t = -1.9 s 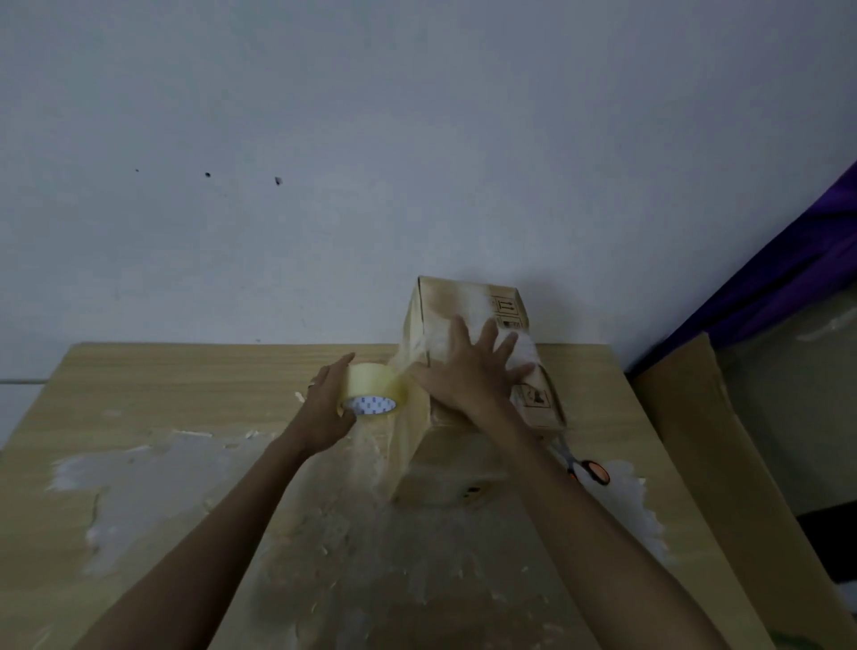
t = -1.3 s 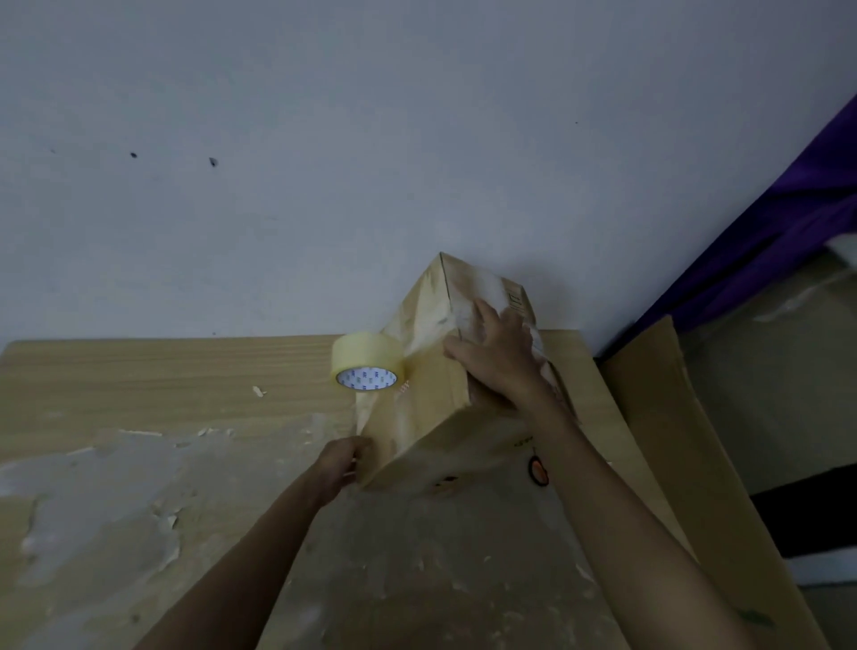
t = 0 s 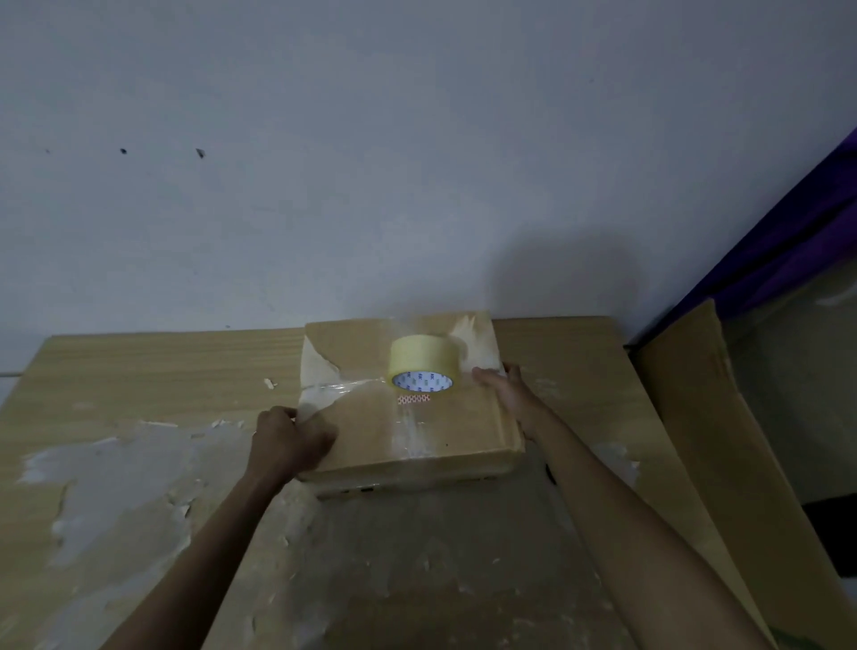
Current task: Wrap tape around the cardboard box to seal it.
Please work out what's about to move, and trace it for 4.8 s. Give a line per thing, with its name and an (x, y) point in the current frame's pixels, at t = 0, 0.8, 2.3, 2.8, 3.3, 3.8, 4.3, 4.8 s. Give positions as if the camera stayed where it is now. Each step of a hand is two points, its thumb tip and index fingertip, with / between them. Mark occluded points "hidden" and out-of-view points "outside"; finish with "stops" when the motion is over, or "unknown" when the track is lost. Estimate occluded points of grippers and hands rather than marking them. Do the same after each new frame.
roll of clear packing tape: (422, 363) (453, 367) (436, 371) (428, 373) (429, 369) (430, 370) (401, 367) (528, 369)
orange and black scissors: (550, 472) (550, 472) (533, 414) (508, 450) (491, 404) (488, 395) (501, 374) (594, 420)
left hand: (336, 427)/(309, 425) (553, 378)/(566, 361) (469, 356)/(475, 347) (463, 357)/(479, 351) (470, 357)/(471, 341) (466, 364)/(466, 342) (433, 334)/(445, 326) (558, 338)/(554, 349)
right hand: (471, 371)/(491, 370) (535, 390)/(530, 375) (513, 417)/(516, 418) (491, 444)/(481, 465) (477, 399)/(470, 419) (474, 388)/(467, 408) (475, 383)/(474, 389) (581, 431)/(592, 443)

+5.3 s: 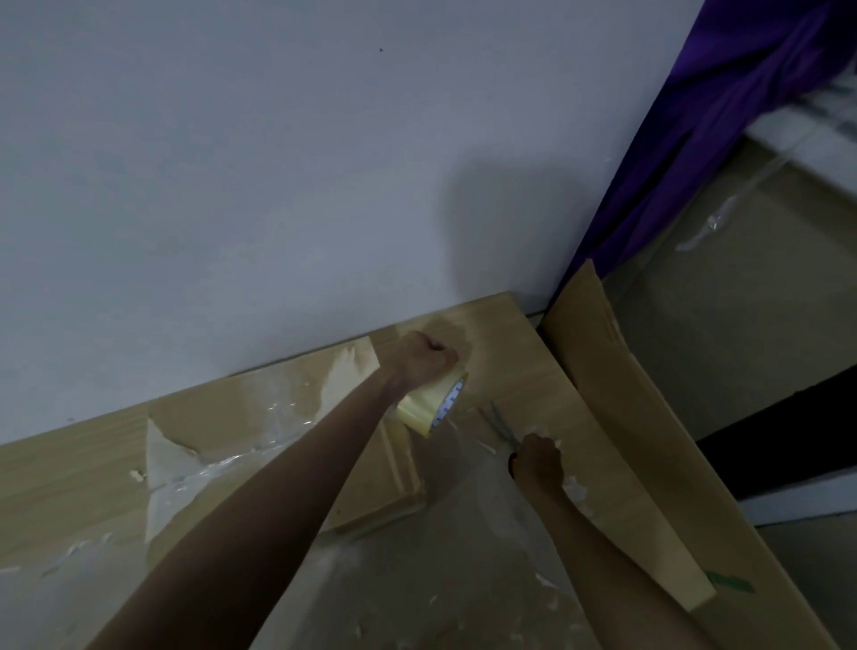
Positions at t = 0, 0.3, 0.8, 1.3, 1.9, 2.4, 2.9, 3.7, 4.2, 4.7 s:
brown cardboard box: (281, 462) (281, 462) (281, 462) (281, 462) (296, 470) (295, 470) (299, 466) hidden hidden (260, 455)
roll of clear packing tape: (431, 399) (417, 394) (389, 388) (308, 392) (260, 423) (249, 417) (235, 426) (47, 460) (76, 474) (10, 497)
orange and black scissors: (510, 440) (509, 447) (508, 463) stops
left hand: (451, 354)/(452, 364) (437, 348)/(432, 357) (409, 339)/(408, 351) (327, 334)/(322, 343) (281, 390)/(287, 344) (230, 372)/(248, 351) (223, 397)/(227, 402) (102, 477)/(109, 472) (138, 492)/(141, 487) (60, 505)/(65, 504)
right hand: (525, 453)/(526, 452) (517, 456)/(524, 450) (450, 414)/(455, 395) (349, 432)/(368, 384) (379, 462)/(409, 455) (365, 452)/(381, 446) (372, 455)/(378, 454) unknown

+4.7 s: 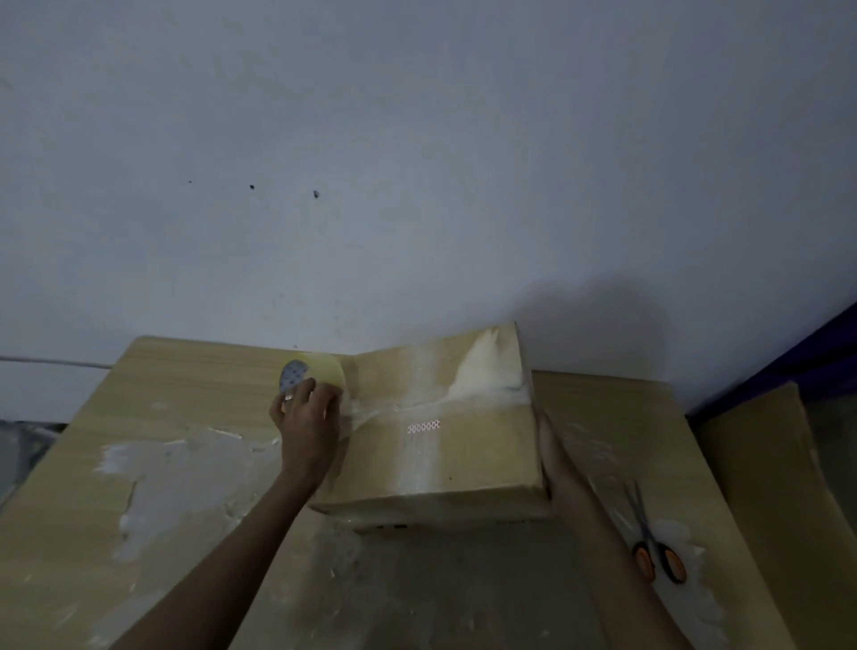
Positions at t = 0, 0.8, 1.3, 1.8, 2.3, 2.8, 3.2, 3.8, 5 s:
brown cardboard box: (431, 432) (388, 413) (342, 413) (324, 419) (324, 419) (324, 419) (324, 419) (324, 419) (324, 406)
roll of clear packing tape: (311, 382) (288, 325) (217, 312) (223, 333) (266, 357) (263, 341) (268, 359) (277, 352) (237, 530)
left hand: (333, 401)/(335, 402) (281, 310)/(280, 308) (206, 284)/(201, 284) (224, 285)/(224, 294) (253, 295)/(222, 234) (275, 336)/(283, 344) (278, 314)/(287, 352) (287, 304)/(300, 341) (251, 525)/(259, 544)
right hand: (522, 399)/(500, 429) (402, 401)/(438, 401) (287, 395)/(358, 372) (298, 339)/(321, 323) (256, 299)/(269, 308) (289, 290)/(302, 298) (317, 251)/(334, 261) (314, 278)/(346, 269) (280, 292)/(298, 296)

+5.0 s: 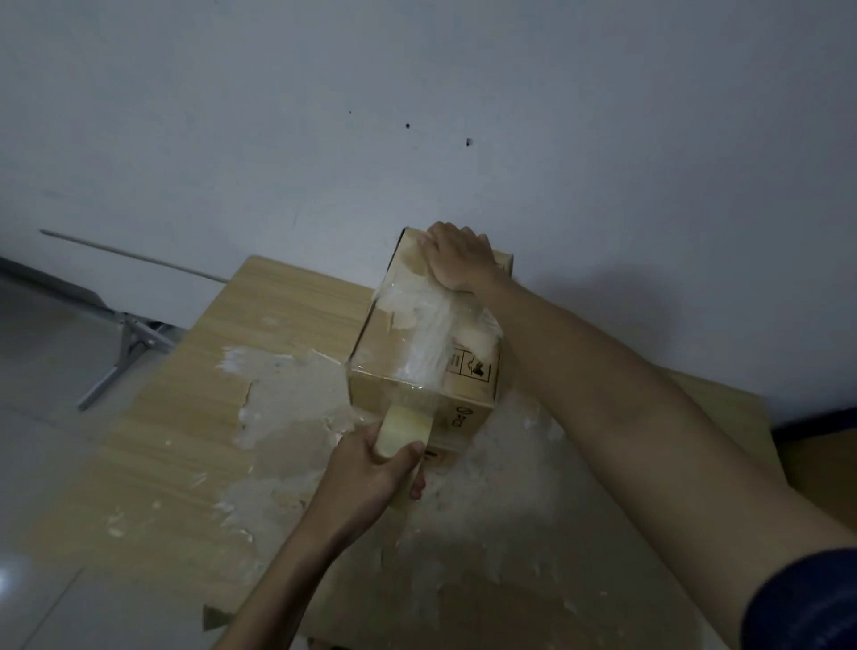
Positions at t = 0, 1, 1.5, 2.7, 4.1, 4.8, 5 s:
brown cardboard box: (428, 351) (431, 353) (434, 348) (422, 361) (489, 366) stops
roll of clear packing tape: (403, 440) (386, 500) (392, 471) (374, 481) (488, 321) (454, 347) (462, 351)
left hand: (416, 438)/(420, 455) (396, 473)/(406, 490) (402, 463)/(406, 472) (350, 331)/(361, 355) (495, 288)/(498, 326) (448, 332)/(438, 353) (467, 348)/(462, 374)
right hand: (425, 235)/(433, 242) (426, 236)/(433, 243) (430, 236)/(435, 230) (460, 328)/(482, 316) (591, 288)/(583, 319) (530, 303)/(536, 281) (511, 297)/(520, 280)

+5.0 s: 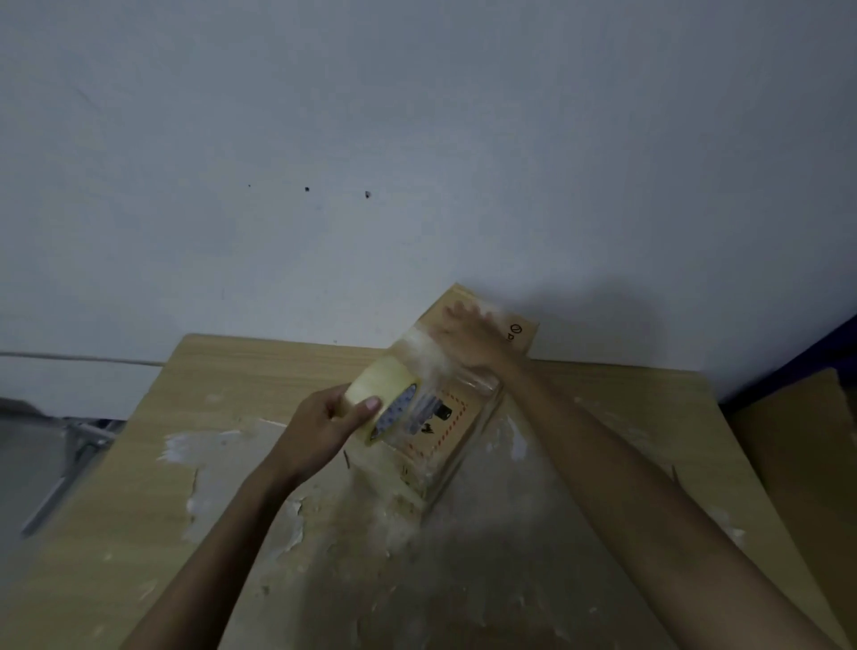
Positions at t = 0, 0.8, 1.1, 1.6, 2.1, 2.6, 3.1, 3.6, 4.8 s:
brown cardboard box: (435, 399) (426, 396) (426, 400) (421, 405) (419, 403) (389, 428) (385, 423) (434, 401) (433, 395)
roll of clear packing tape: (380, 398) (343, 535) (357, 517) (360, 519) (357, 526) (325, 504) (379, 415) (453, 357) (351, 483)
left hand: (385, 394)/(383, 421) (355, 506)/(346, 531) (369, 500)/(368, 529) (362, 503)/(358, 491) (348, 451)/(349, 430) (307, 409)/(333, 393) (329, 340)/(357, 330) (432, 362)/(441, 365) (357, 458)/(329, 492)
right hand: (435, 330)/(444, 311) (414, 353)/(426, 323) (415, 352)/(425, 323) (401, 417)/(415, 375) (402, 458)/(413, 410) (418, 382)/(422, 358) (476, 325)/(460, 338) (519, 325)/(512, 328) (445, 335)/(469, 301)

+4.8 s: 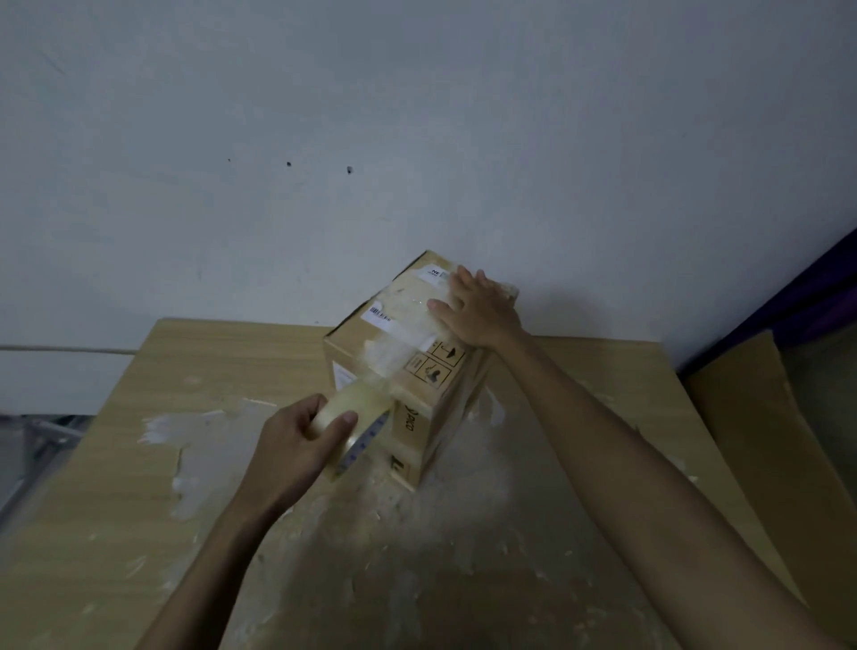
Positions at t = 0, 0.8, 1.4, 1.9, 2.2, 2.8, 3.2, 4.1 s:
brown cardboard box: (419, 359) (416, 361) (418, 366) (415, 363) (411, 361) (412, 380) (437, 364) (447, 393)
roll of clear packing tape: (352, 426) (332, 487) (365, 473) (363, 482) (363, 472) (374, 431) (414, 376) (413, 376)
left hand: (356, 406)/(330, 440) (337, 479)/(343, 498) (367, 455)/(374, 455) (342, 401)/(339, 379) (334, 369)/(355, 373) (355, 307)/(380, 327) (403, 284)/(418, 293) (406, 335)/(392, 376)
right hand: (430, 301)/(451, 271) (371, 325)/(408, 281) (380, 326)/(412, 285) (407, 398)/(414, 352) (409, 349)/(411, 330) (491, 274)/(472, 280) (532, 272)/(528, 305) (486, 328)/(484, 306)

